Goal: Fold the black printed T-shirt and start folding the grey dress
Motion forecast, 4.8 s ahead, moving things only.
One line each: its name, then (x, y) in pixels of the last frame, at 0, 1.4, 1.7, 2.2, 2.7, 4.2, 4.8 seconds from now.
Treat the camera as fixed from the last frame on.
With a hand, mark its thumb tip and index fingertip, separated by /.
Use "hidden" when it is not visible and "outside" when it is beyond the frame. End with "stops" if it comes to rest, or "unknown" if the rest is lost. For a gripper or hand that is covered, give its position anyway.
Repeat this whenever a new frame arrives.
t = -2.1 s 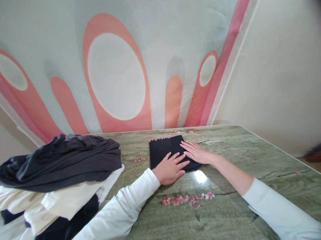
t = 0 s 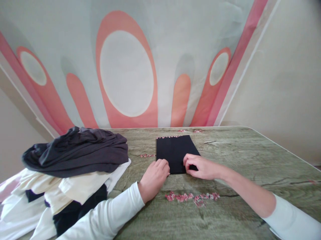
black Pink Panther T-shirt: (177, 153) (177, 154) (178, 154) (178, 150) (181, 164) (178, 160) (179, 159)
left hand: (170, 173)/(168, 174) (152, 172)/(166, 166) (155, 173)/(169, 167) (160, 157)/(165, 154) (160, 134)/(162, 135) (169, 157)/(167, 142) (195, 183)/(196, 165)
right hand: (189, 172)/(188, 174) (209, 165)/(195, 161) (209, 171)/(195, 165) (206, 156)/(199, 149) (200, 139)/(195, 133) (186, 149)/(184, 140) (192, 140)/(191, 139)

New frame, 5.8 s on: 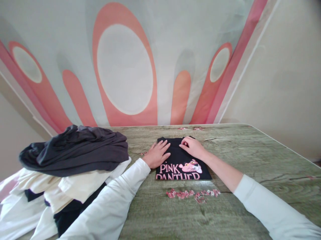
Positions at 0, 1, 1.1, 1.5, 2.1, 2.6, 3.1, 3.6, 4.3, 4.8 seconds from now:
black Pink Panther T-shirt: (180, 157) (180, 150) (178, 147) (178, 144) stops
left hand: (169, 154)/(171, 144) (162, 146)/(164, 142) (170, 151)/(172, 144) (184, 163)/(186, 151) unknown
right hand: (181, 146)/(182, 146) (182, 138)/(183, 132) (181, 136)/(183, 131) (197, 133)/(196, 133) (204, 153)/(201, 149) (204, 152)/(200, 146) (203, 155)/(198, 147) (199, 162)/(198, 148) (200, 161)/(203, 162) (200, 161)/(203, 162)

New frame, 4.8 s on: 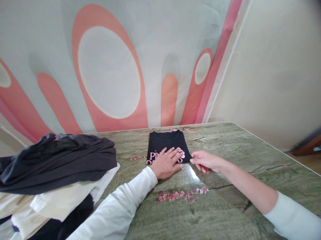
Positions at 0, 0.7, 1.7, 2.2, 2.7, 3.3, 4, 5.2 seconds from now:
left hand: (183, 167)/(185, 154) (183, 167)/(184, 154) (183, 167)/(184, 154) (161, 167)/(160, 152) (143, 158)/(145, 153) (147, 161)/(146, 157) (150, 156)/(149, 151) (148, 148)/(148, 146)
right hand: (190, 161)/(193, 162) (184, 166)/(180, 150) (185, 148)/(181, 139) (181, 144)/(181, 136) (175, 143)/(178, 134) (154, 149)/(152, 143) (155, 148)/(153, 144) (158, 145)/(154, 142)

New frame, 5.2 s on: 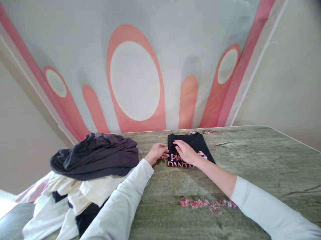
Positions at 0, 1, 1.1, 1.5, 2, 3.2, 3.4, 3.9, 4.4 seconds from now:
right hand: (177, 147)/(173, 143) (209, 146)/(209, 143) (208, 147)/(208, 143) (208, 148)/(206, 143) (207, 147)/(207, 150) (205, 148)/(207, 151) (206, 149)/(208, 151) (205, 148)/(208, 151) (205, 149)/(210, 154)

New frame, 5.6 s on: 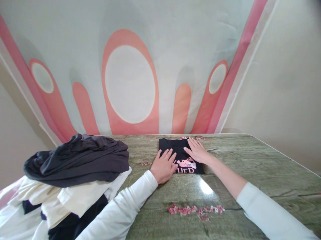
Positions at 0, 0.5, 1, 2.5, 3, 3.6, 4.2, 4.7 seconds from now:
black Pink Panther T-shirt: (179, 155) (180, 157) (181, 159) (181, 160) (180, 161) (182, 158) (182, 159) (180, 155)
left hand: (179, 167)/(177, 155) (187, 175)/(184, 162) (168, 153)/(168, 145) (164, 152)/(163, 145) (174, 160)/(175, 151) (186, 183)/(188, 166) unknown
right hand: (185, 148)/(188, 140) (182, 149)/(184, 141) (179, 160)/(179, 150) (181, 168)/(178, 156) (183, 164)/(179, 154) (207, 160)/(202, 153) (208, 163)/(203, 157) (208, 169)/(196, 167)

